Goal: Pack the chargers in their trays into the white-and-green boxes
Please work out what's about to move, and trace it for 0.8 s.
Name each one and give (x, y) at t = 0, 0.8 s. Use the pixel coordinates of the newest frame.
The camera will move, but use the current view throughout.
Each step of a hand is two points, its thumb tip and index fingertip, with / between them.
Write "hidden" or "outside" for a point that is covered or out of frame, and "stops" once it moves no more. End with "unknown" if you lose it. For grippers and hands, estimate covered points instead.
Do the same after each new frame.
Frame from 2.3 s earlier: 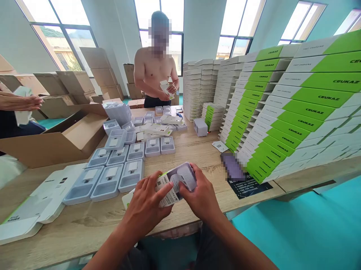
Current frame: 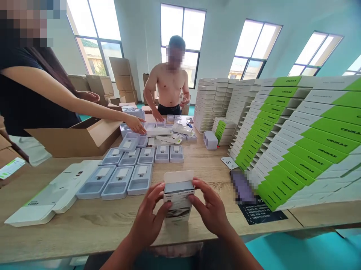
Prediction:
white-and-green charger box: (179, 201) (166, 229)
plastic tray with charger: (179, 187) (169, 226)
left hand: (165, 202)/(165, 187) (147, 236)/(157, 225)
right hand: (191, 196)/(190, 184) (185, 234)/(178, 231)

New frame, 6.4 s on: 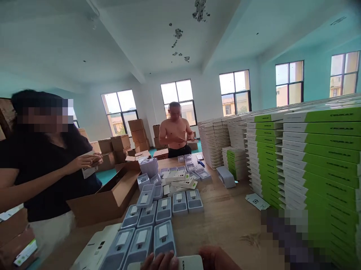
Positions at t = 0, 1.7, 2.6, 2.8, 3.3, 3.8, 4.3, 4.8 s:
white-and-green charger box: hidden (182, 265) outside outside outside outside outside outside
right hand: outside (209, 262)/outside (208, 259)/(194, 261) (196, 263)/outside outside outside outside outside

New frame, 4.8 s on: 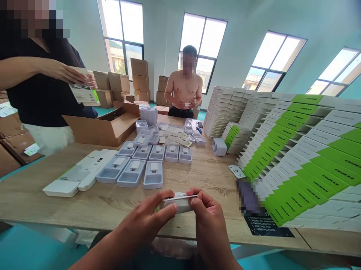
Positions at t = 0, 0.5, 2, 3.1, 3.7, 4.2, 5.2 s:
white-and-green charger box: (178, 204) (176, 209) (173, 204) (183, 172) (185, 176) stops
small white leaflet: (236, 171) (236, 171) (236, 171) (236, 171) (234, 170) (236, 160) hidden
left hand: (166, 212)/(175, 209) (163, 217)/(170, 208) (159, 206)/(160, 189) (183, 173)/(181, 167) (182, 178)/(180, 171) (183, 178)/(182, 172) (178, 177)/(180, 170)
right hand: (190, 198)/(188, 203) (184, 213)/(183, 202) (183, 208)/(186, 192) (215, 172)/(216, 173) (233, 169)/(236, 169) (234, 157)/(236, 161) (216, 183)/(212, 177)

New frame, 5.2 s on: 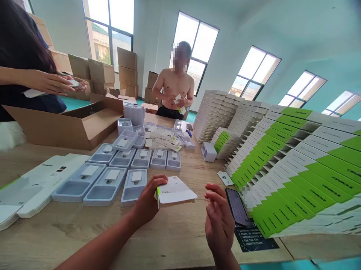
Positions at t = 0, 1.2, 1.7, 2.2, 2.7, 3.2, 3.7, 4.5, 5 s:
white-and-green charger box: (175, 191) (163, 196) (167, 231) (164, 252) (164, 256) (164, 257) (163, 262) (172, 186) (227, 128)
plastic tray with charger: (135, 186) (187, 227) (168, 212) (164, 242) hidden hidden hidden hidden hidden
left hand: (166, 194)/(168, 185) (147, 197)/(155, 190) (167, 251)/(166, 222) (146, 267)/(148, 244) (135, 269)/outside (151, 263)/(158, 244) outside/(160, 260) (176, 196)/(188, 194) unknown
right hand: (211, 203)/(207, 196) (192, 250)/(197, 242) (188, 239)/(207, 207) (183, 265)/(184, 242) (188, 269)/outside (174, 261)/(174, 257) outside/(175, 269) (188, 214)/(187, 186) (225, 128)/(229, 126)

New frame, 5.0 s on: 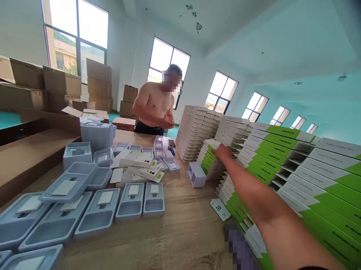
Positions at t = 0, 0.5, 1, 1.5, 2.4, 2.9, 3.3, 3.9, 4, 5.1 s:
right hand: (212, 147)/(215, 144) (191, 169)/(191, 163) (165, 255)/(165, 239) outside/(146, 267) outside outside outside outside outside outside

